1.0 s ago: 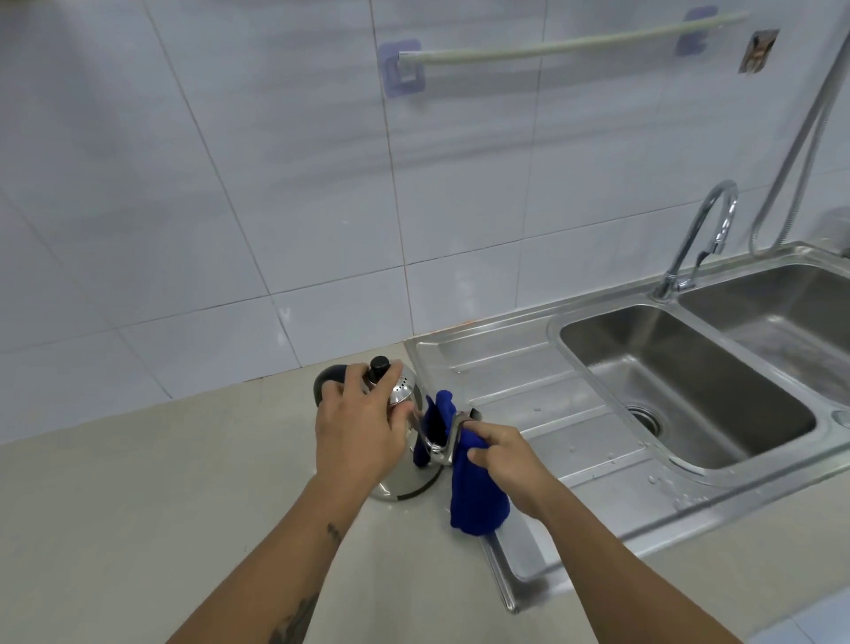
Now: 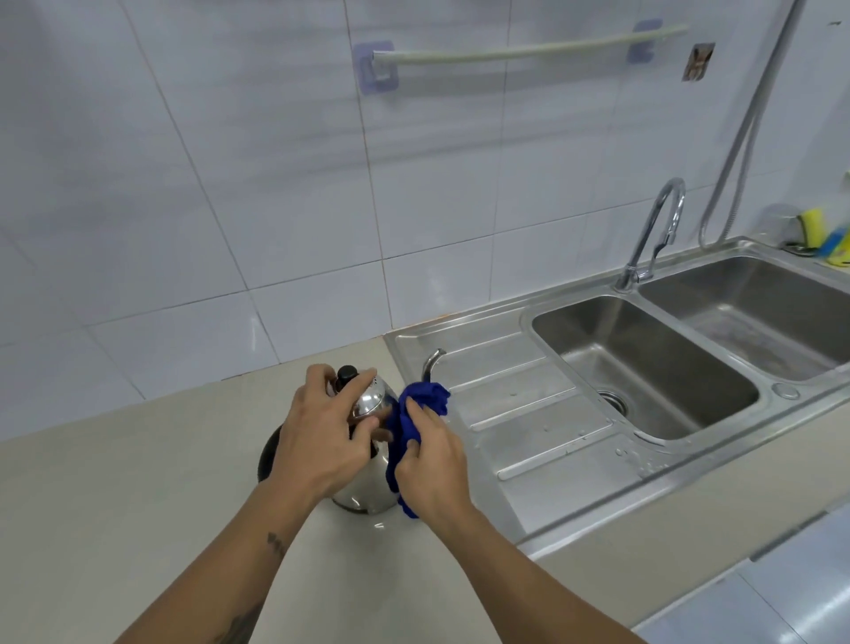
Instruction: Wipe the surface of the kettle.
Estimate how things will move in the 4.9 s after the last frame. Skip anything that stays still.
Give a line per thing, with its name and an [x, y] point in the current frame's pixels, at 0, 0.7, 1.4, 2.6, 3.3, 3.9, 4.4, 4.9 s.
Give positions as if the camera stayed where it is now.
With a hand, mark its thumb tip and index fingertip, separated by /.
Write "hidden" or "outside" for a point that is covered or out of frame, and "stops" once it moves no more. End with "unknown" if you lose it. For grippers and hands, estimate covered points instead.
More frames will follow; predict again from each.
steel gooseneck kettle: [364, 449] [360, 452] [367, 457] [362, 449] [370, 439] [369, 436] [370, 433] [365, 423]
blue cloth: [409, 428] [399, 434] [397, 473] [389, 489] [489, 448] [504, 493] stops
left hand: [375, 418]/[371, 372] [363, 425]/[371, 379] [380, 425]/[375, 373] [362, 414]/[370, 366] [335, 421]/[378, 367] [324, 440]/[320, 390] [302, 445]/[326, 401] [294, 420]/[322, 384]
right hand: [415, 446]/[403, 405] [399, 457]/[398, 405] [402, 453]/[404, 388] [398, 467]/[404, 409] [466, 496]/[468, 439] [434, 419]/[447, 378] [431, 387]/[418, 376] [432, 388]/[420, 378]

